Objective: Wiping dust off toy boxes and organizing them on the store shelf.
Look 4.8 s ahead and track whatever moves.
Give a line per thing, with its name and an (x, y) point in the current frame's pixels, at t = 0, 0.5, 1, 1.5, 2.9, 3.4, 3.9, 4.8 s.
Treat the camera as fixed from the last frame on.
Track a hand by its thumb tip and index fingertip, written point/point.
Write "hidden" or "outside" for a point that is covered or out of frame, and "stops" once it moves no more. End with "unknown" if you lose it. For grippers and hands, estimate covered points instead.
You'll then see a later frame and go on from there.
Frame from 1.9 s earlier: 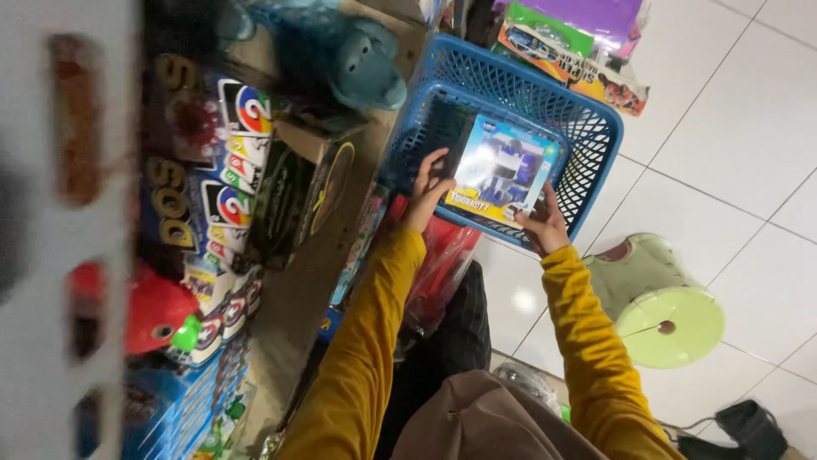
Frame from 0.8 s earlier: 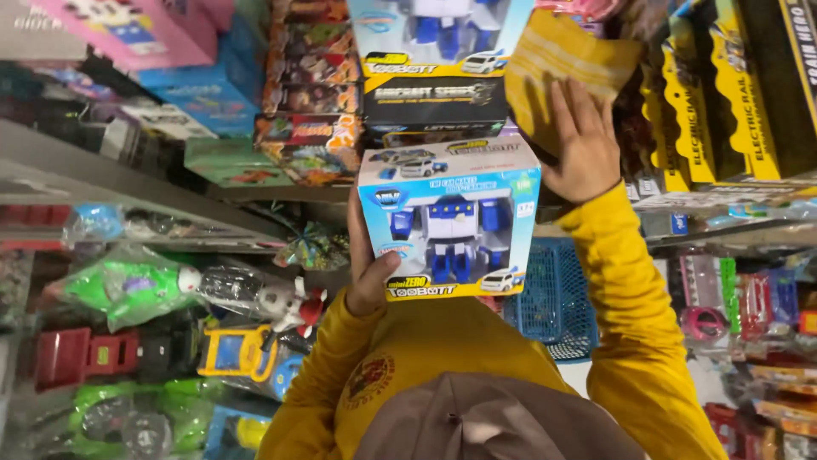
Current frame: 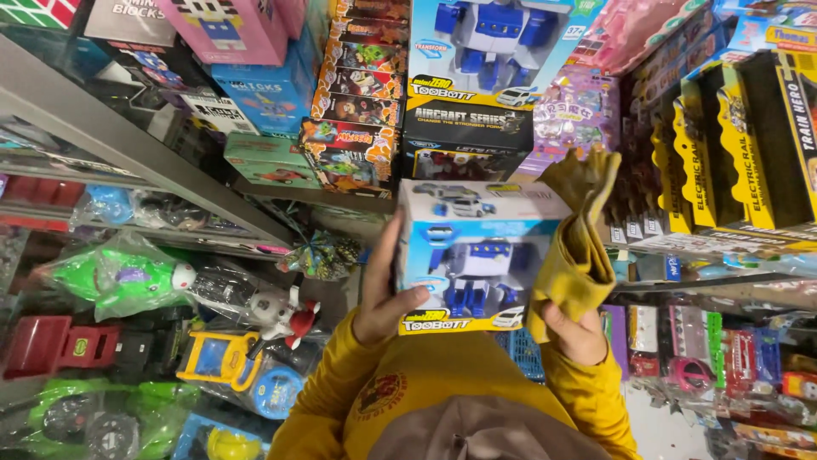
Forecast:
blue Toobott robot toy box: (477, 259) (477, 286) (471, 271) (466, 263) (488, 286) (474, 281) (466, 270) (469, 263)
folded yellow cloth: (577, 249) (590, 256) (570, 275) (579, 266) (617, 258) (581, 281) (566, 294) (564, 299)
left hand: (423, 290)/(404, 212) (426, 319)/(404, 242) (409, 313)/(387, 215) (403, 310)/(382, 213) (430, 323)/(413, 234) (420, 318)/(394, 224) (409, 304)/(390, 207) (413, 297)/(386, 199)
right hand: (545, 313)/(562, 261) (556, 311)/(543, 277) (575, 308)/(565, 275) (584, 308)/(573, 270) (583, 328)/(587, 285) (581, 331)/(575, 281) (579, 338)/(575, 280) (559, 349)/(564, 299)

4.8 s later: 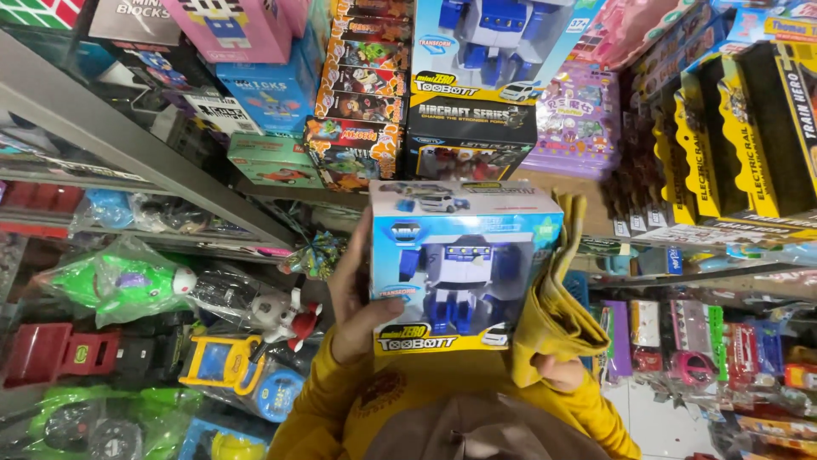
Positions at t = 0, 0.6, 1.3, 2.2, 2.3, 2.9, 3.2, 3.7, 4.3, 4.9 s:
blue Toobott robot toy box: (460, 268) (467, 275) (472, 274) (471, 279) (480, 282) (476, 246) (480, 280) (455, 290) (438, 275) (451, 275)
folded yellow cloth: (559, 300) (566, 304) (580, 283) (579, 276) (606, 255) (626, 248) (616, 234) (556, 257) (529, 281) (559, 288)
left hand: (405, 304)/(377, 207) (403, 313)/(382, 213) (414, 314)/(386, 216) (412, 316)/(388, 218) (418, 316)/(394, 220) (447, 311)/(365, 210) (404, 312)/(404, 251) (417, 305)/(381, 203) (402, 302)/(356, 196) (411, 310)/(374, 198)
right hand: (556, 350)/(559, 300) (587, 334)/(580, 285) (587, 334)/(571, 278) (580, 326)/(568, 267) (578, 326)/(565, 270) (595, 306)/(593, 254) (610, 303)/(614, 257) (555, 322)/(546, 276) (530, 349)/(527, 290) (525, 362)/(539, 313)

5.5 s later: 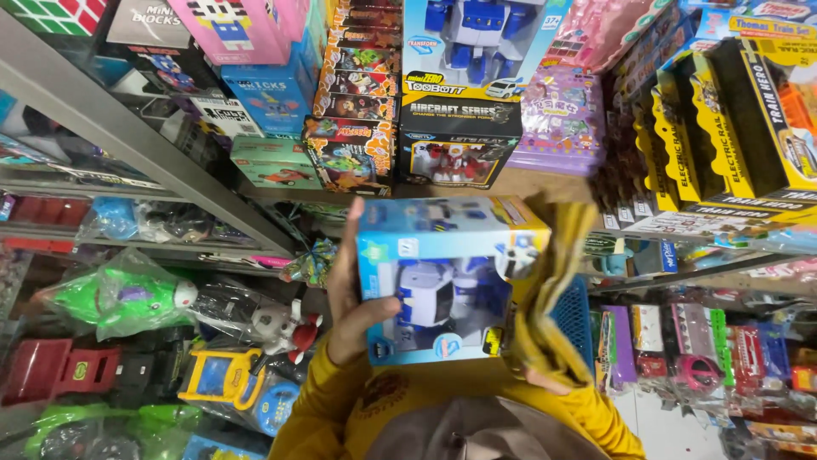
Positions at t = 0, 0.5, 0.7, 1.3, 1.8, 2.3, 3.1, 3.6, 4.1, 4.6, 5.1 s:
blue Toobott robot toy box: (444, 279) (473, 302) (456, 289) (453, 281) (465, 287) (460, 291) (438, 277) (453, 291) (448, 293) (448, 292) (438, 259)
folded yellow cloth: (551, 294) (598, 267) (559, 281) (551, 290) (588, 271) (573, 279) (544, 295) (578, 266) (552, 282) (558, 283) (559, 275)
left hand: (395, 305)/(364, 200) (433, 327)/(405, 225) (417, 315)/(374, 209) (411, 311)/(369, 209) (421, 318)/(391, 217) (423, 322)/(389, 220) (398, 302)/(359, 204) (413, 320)/(388, 220) (410, 319)/(383, 220) (406, 315)/(380, 219) (385, 281)/(348, 237)
right hand: (516, 371)/(528, 322) (541, 366)/(552, 320) (547, 365)/(556, 319) (549, 365)/(556, 317) (551, 367)/(556, 317) (558, 366)/(561, 316) (560, 369)/(559, 320) (566, 370)/(561, 321) (570, 365)/(563, 318) (537, 345)/(530, 301) (543, 331)/(533, 286)

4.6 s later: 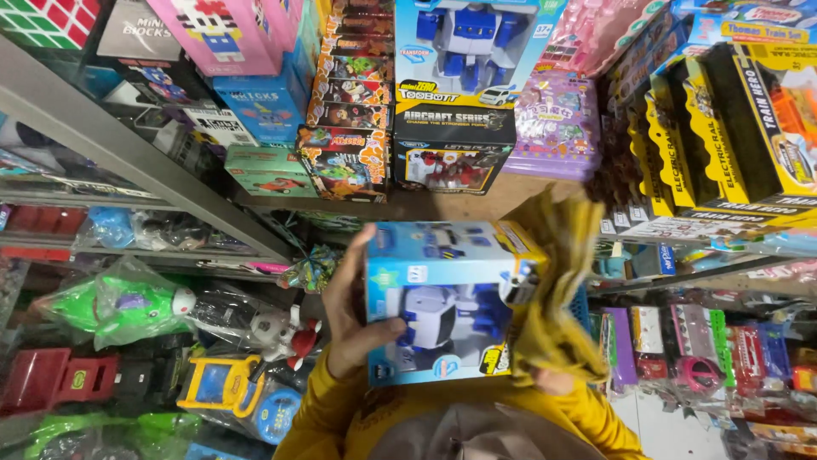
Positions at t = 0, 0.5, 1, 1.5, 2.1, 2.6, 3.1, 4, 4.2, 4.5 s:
blue Toobott robot toy box: (447, 302) (437, 268) (433, 271) (468, 305) (474, 304) (446, 278) (472, 300) (477, 306) (446, 278) (457, 283)
folded yellow cloth: (559, 289) (559, 282) (529, 296) (590, 271) (602, 272) (540, 302) (603, 278) (604, 273) (547, 301) (556, 295)
left hand: (405, 325)/(379, 228) (383, 291)/(347, 246) (404, 303)/(362, 212) (424, 326)/(402, 229) (426, 328)/(403, 236) (409, 313)/(379, 217) (423, 327)/(401, 232) (424, 333)/(406, 231) (408, 316)/(379, 220) (418, 317)/(390, 218)
right hand: (537, 351)/(531, 307) (544, 338)/(534, 292) (535, 340)/(526, 300) (563, 338)/(535, 287) (563, 328)/(543, 279) (571, 344)/(546, 300) (590, 340)/(550, 286) (588, 338)/(561, 291) (575, 338)/(545, 295) (577, 336)/(558, 286)

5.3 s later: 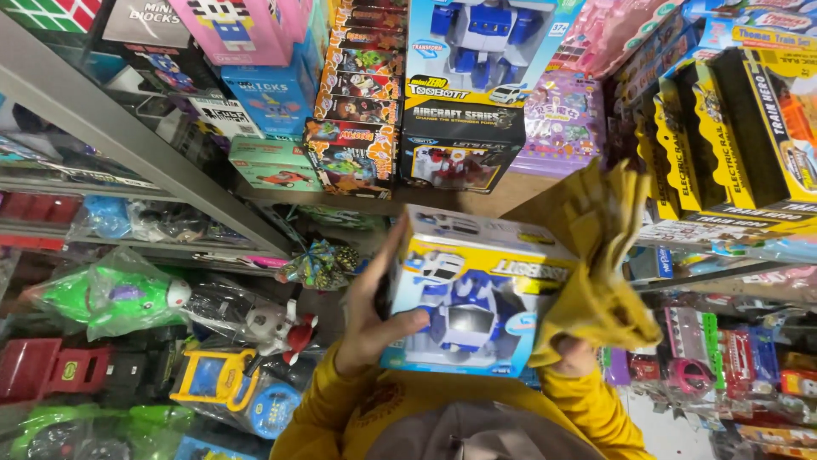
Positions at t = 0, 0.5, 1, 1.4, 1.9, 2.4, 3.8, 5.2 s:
blue Toobott robot toy box: (472, 291) (454, 278) (461, 283) (440, 263) (481, 307) (446, 286) (469, 304) (454, 293)
folded yellow cloth: (597, 271) (547, 297) (575, 276) (540, 294) (597, 249) (535, 292) (577, 271) (564, 289)
left hand: (423, 315)/(397, 217) (413, 309)/(380, 206) (414, 305)/(386, 207) (404, 295)/(342, 201) (422, 309)/(406, 276) (411, 305)/(381, 212) (418, 303)/(392, 218) (405, 301)/(375, 213)
right hand: (593, 330)/(547, 266) (546, 339)/(529, 294) (550, 341)/(528, 301) (553, 328)/(527, 291) (582, 314)/(582, 266) (532, 332)/(524, 282) (534, 346)/(521, 276) (532, 362)/(526, 309)

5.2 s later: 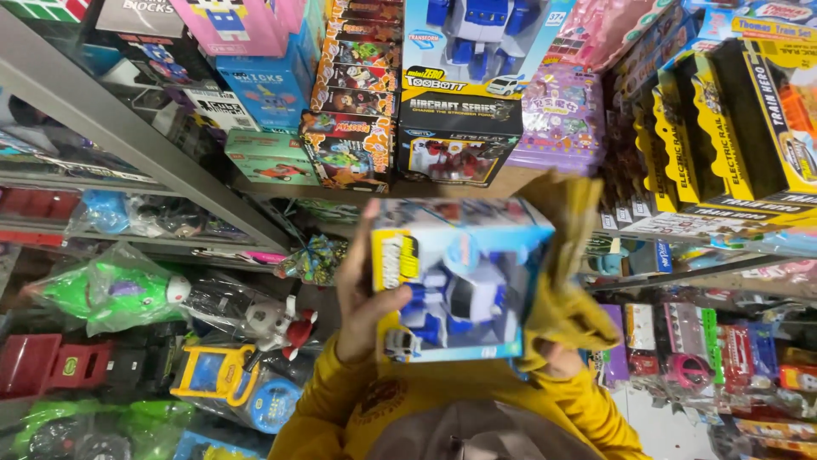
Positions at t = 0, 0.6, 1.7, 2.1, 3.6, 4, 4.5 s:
blue Toobott robot toy box: (454, 281) (479, 298) (476, 291) (441, 261) (454, 273) (482, 312) (495, 295)
folded yellow cloth: (567, 275) (601, 250) (586, 272) (529, 283) (573, 246) (579, 240) (588, 233)
left hand: (404, 291)/(372, 202) (428, 308)/(402, 219) (428, 305)/(401, 206) (406, 282)/(369, 191) (385, 252)/(394, 221) (429, 273)/(423, 230) (442, 296)/(437, 236)
right hand: (535, 349)/(528, 295) (535, 352)/(528, 298) (545, 350)/(539, 299) (564, 330)/(551, 281) (575, 291)/(526, 252) (600, 301)/(616, 248) (582, 281)/(556, 258)

